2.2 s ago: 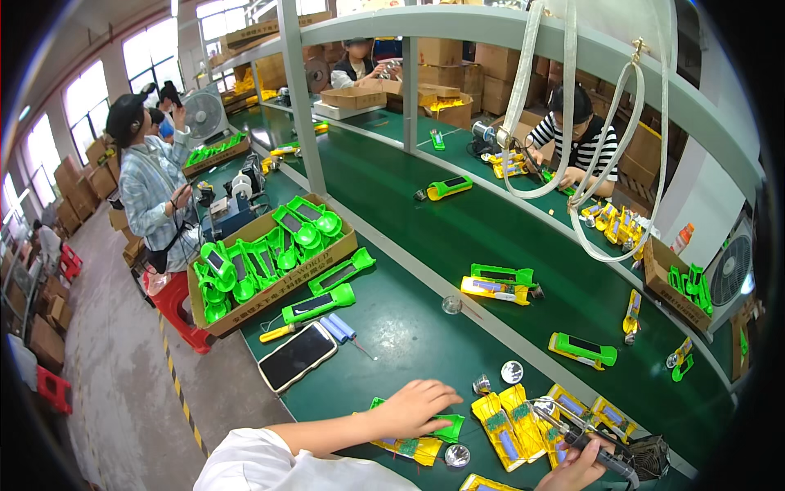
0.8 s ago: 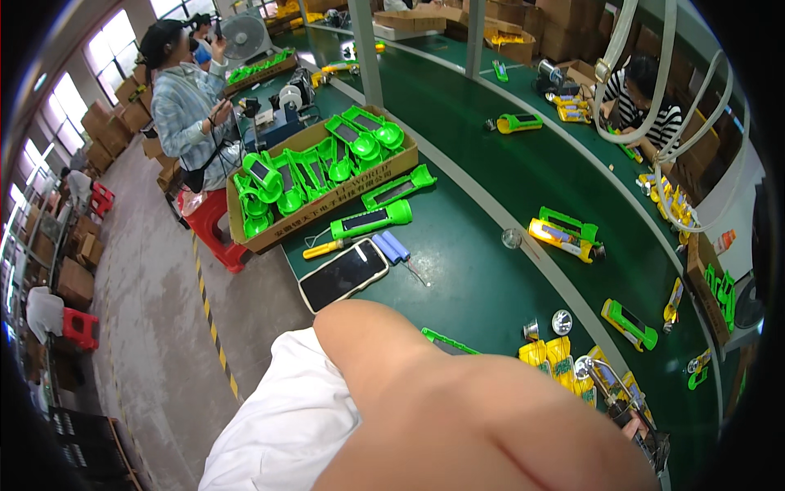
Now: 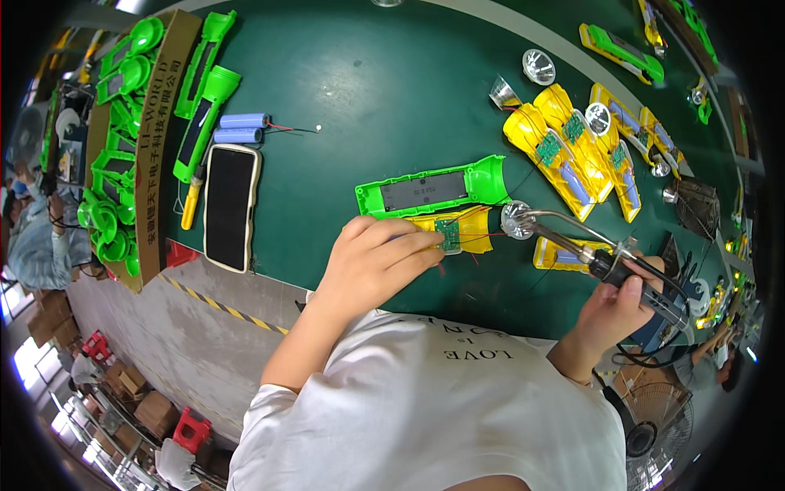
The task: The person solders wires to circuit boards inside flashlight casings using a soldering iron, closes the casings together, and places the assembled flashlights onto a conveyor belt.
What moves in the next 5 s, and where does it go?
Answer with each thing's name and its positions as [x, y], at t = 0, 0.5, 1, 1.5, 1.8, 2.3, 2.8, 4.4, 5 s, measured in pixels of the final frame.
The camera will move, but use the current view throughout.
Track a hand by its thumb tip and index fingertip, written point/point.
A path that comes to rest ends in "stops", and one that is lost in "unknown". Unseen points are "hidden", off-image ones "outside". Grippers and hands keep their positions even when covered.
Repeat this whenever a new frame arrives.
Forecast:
black soldering iron: [613, 270] [556, 288] [542, 281] [537, 276] [536, 276] stops
left hand: [419, 257]/[434, 246] [424, 240]/[429, 233] [422, 235]/[426, 231] [424, 234]/[429, 228] stops
right hand: [635, 281]/[626, 259] [554, 297]/[570, 278] [532, 287]/[550, 271] [525, 282]/[540, 267] [522, 280]/[539, 265] stops

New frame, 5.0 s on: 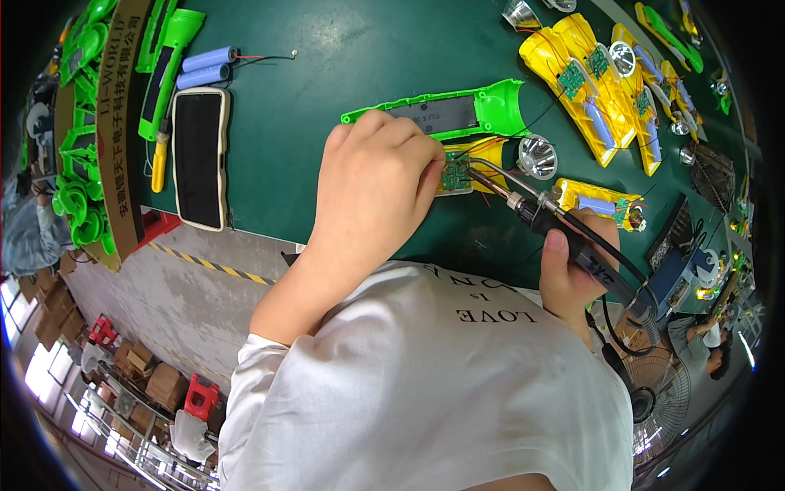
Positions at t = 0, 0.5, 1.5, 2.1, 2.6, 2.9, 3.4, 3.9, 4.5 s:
black soldering iron: [556, 226] [559, 229] [561, 230] [566, 231] [564, 233] [567, 238] [559, 244] [554, 241] [552, 241]
left hand: [429, 163]/[429, 161] [430, 161]/[428, 161] [430, 161]/[430, 159] [426, 160]/[426, 156] [364, 258]/[374, 248] [403, 226]/[406, 217] [413, 195]/[421, 188] [410, 196]/[417, 187] [419, 196]/[421, 188]
right hand: [543, 234]/[564, 218] [548, 238]/[572, 220] [552, 238]/[572, 225] [558, 240]/[575, 226] [560, 244]/[579, 228] [564, 250]/[586, 233] [556, 254]/[577, 240] [546, 250]/[569, 233] [545, 250]/[565, 234]

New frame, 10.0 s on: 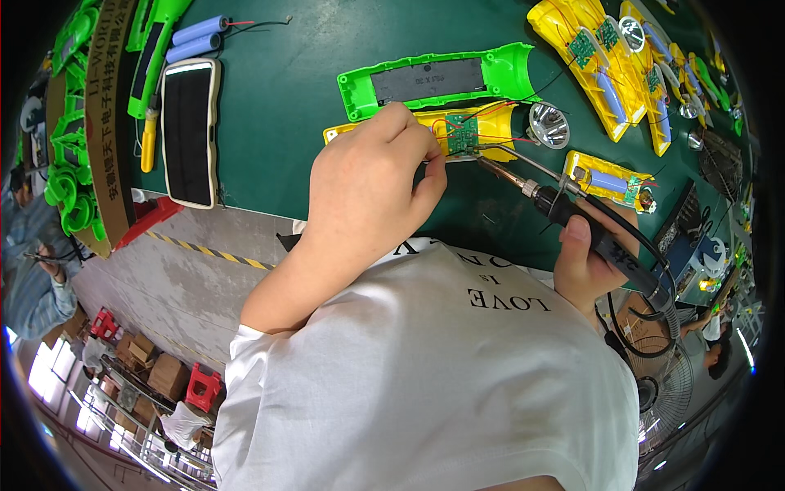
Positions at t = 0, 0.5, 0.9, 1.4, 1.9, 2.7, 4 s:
black soldering iron: [568, 212] [569, 212] [568, 212] [570, 213] [567, 215] [714, 210] [693, 176]
right hand: [558, 224]/[577, 199] [560, 221]/[578, 198] [560, 222]/[578, 199] [564, 223]/[580, 200] [559, 226]/[579, 203] [722, 221]/[713, 214] [706, 185]/[693, 178]

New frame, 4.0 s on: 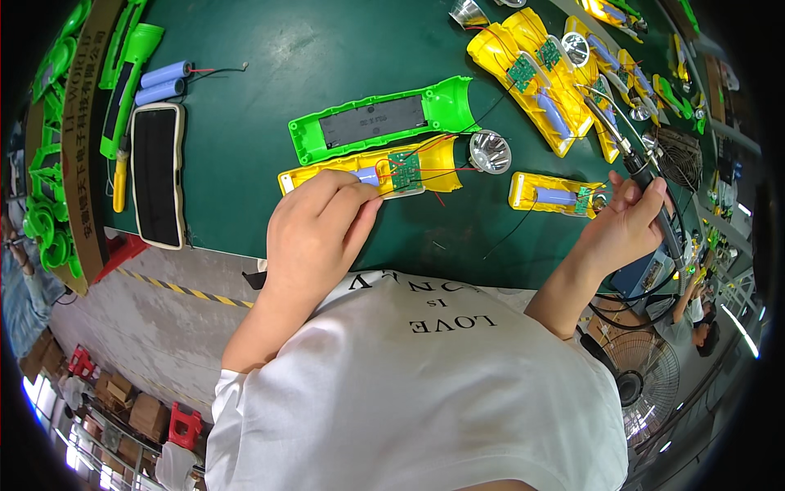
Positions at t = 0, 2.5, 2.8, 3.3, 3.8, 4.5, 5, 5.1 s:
black soldering iron: [643, 177] [525, 223] [524, 223] [524, 222] [526, 220] [539, 226] [628, 209] [631, 214]
left hand: [367, 203]/[367, 194] [371, 201]/[369, 192] [368, 200]/[368, 191] [369, 198]/[367, 192] [368, 198]/[366, 191] [369, 202]/[366, 197] [449, 160]/[449, 135] [468, 155]/[475, 131]
right hand: [658, 183]/[644, 178] [516, 219]/[532, 207] [523, 218]/[533, 208] [515, 214]/[533, 207] [518, 214]/[536, 206] [549, 220]/[552, 213] [638, 219]/[639, 215] [639, 221]/[637, 217]

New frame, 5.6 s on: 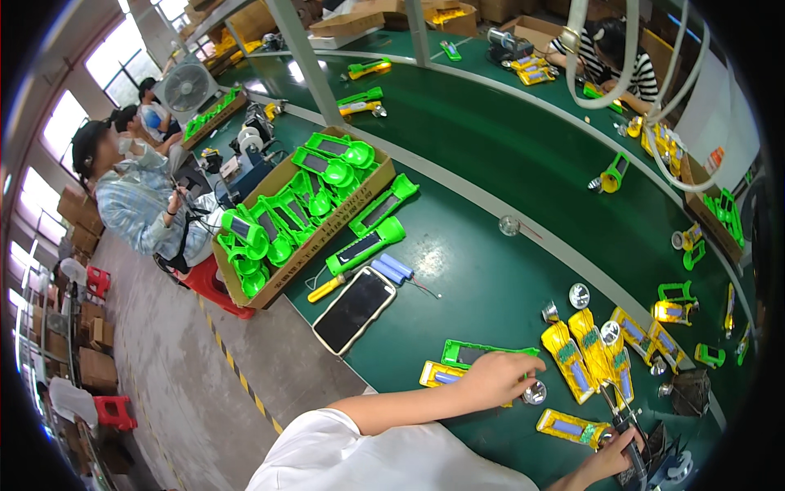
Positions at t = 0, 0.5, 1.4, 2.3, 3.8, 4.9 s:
black soldering iron: [628, 437] [623, 435] [611, 428] [583, 427] [536, 398] [533, 395]
green flashlight casing half: [488, 355] [488, 355] [494, 358] [487, 357] [506, 372] [505, 372]
left hand: [532, 381]/[540, 368] [519, 381]/[523, 368] [472, 367]/[471, 362] [454, 361]/[452, 356] [465, 369]/[464, 368] [465, 369]/[464, 368]
right hand: [632, 429]/[629, 429] [629, 430]/[627, 433] [615, 419]/[613, 418] [587, 423]/[590, 420] [526, 393]/[533, 390] [526, 389]/[532, 388]

